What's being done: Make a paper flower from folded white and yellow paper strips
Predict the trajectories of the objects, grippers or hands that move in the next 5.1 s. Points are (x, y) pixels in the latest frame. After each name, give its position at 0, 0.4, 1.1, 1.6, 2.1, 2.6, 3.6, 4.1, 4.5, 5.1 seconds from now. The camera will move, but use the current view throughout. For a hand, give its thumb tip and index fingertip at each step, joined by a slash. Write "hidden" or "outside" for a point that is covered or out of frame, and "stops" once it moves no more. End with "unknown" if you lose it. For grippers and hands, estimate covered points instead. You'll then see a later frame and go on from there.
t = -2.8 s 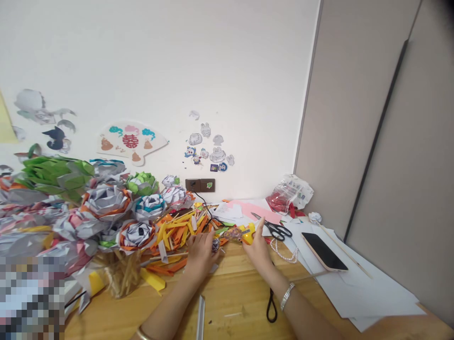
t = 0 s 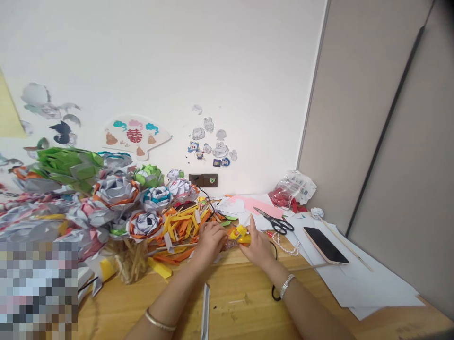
left hand: (226, 234)/(228, 238) (228, 237)/(232, 234) (224, 238)/(223, 243) (225, 235)/(222, 246) (223, 231)/(220, 239) (225, 237)/(224, 242) (216, 232)/(219, 232) (228, 238)/(225, 245) (229, 235)/(225, 242) (234, 240)/(229, 244)

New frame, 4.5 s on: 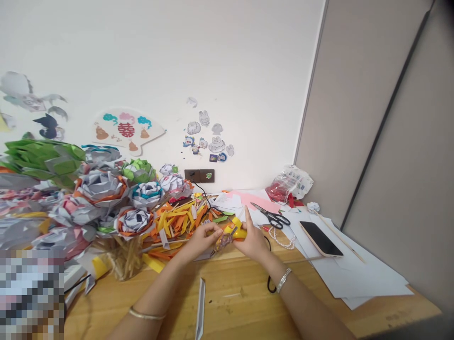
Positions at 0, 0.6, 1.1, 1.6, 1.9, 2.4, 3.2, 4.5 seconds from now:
left hand: (224, 231)/(221, 238) (230, 235)/(225, 239) (226, 240)/(231, 232) (226, 233)/(230, 230) (226, 236)/(230, 229) (228, 237)/(229, 230) (223, 230)/(222, 236) (231, 238)/(229, 233)

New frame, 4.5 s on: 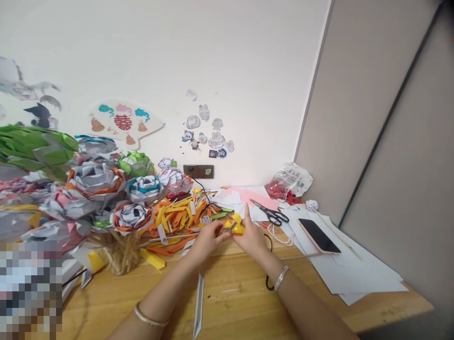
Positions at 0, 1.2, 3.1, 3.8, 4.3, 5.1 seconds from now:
left hand: (230, 234)/(228, 230) (224, 226)/(217, 236) unknown

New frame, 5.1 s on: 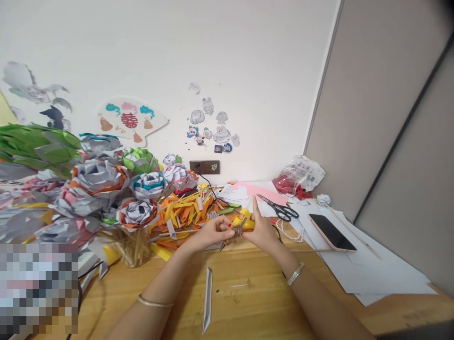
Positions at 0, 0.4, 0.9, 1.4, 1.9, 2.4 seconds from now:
yellow hot glue gun: (241, 223) (241, 223) (240, 221) (250, 214) (254, 210) (250, 210)
left hand: (235, 233)/(231, 229) (240, 232)/(232, 231) (241, 229)/(237, 230) (216, 214)/(213, 210) (218, 224)/(216, 212) (222, 224)/(224, 212)
right hand: (242, 231)/(253, 198) (244, 230)/(253, 199) (243, 229)/(252, 199) (252, 219)/(253, 216) (256, 218)/(257, 214) (251, 217)/(254, 217)

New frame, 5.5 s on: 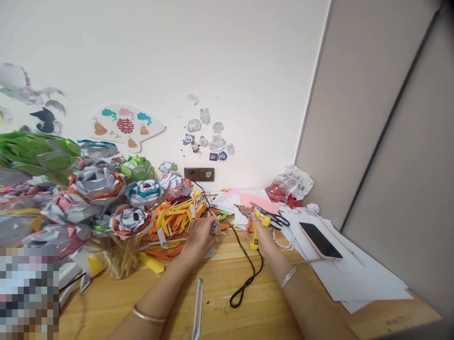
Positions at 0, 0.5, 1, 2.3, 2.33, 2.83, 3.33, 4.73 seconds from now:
yellow hot glue gun: (254, 220) (254, 219) (247, 225) (241, 227) stops
left hand: (214, 233)/(217, 220) (215, 236)/(219, 223) (235, 232)/(236, 241) (239, 236)/(241, 237) (239, 237)/(242, 237) (244, 238)/(242, 242) (241, 236)/(240, 242) (241, 237)/(239, 247)
right hand: (252, 213)/(248, 224) (255, 211)/(249, 221) (260, 214)/(234, 220) (234, 231)/(224, 236) (233, 232)/(225, 236) (231, 235)/(224, 235) (231, 233)/(224, 239) (229, 231)/(223, 242)

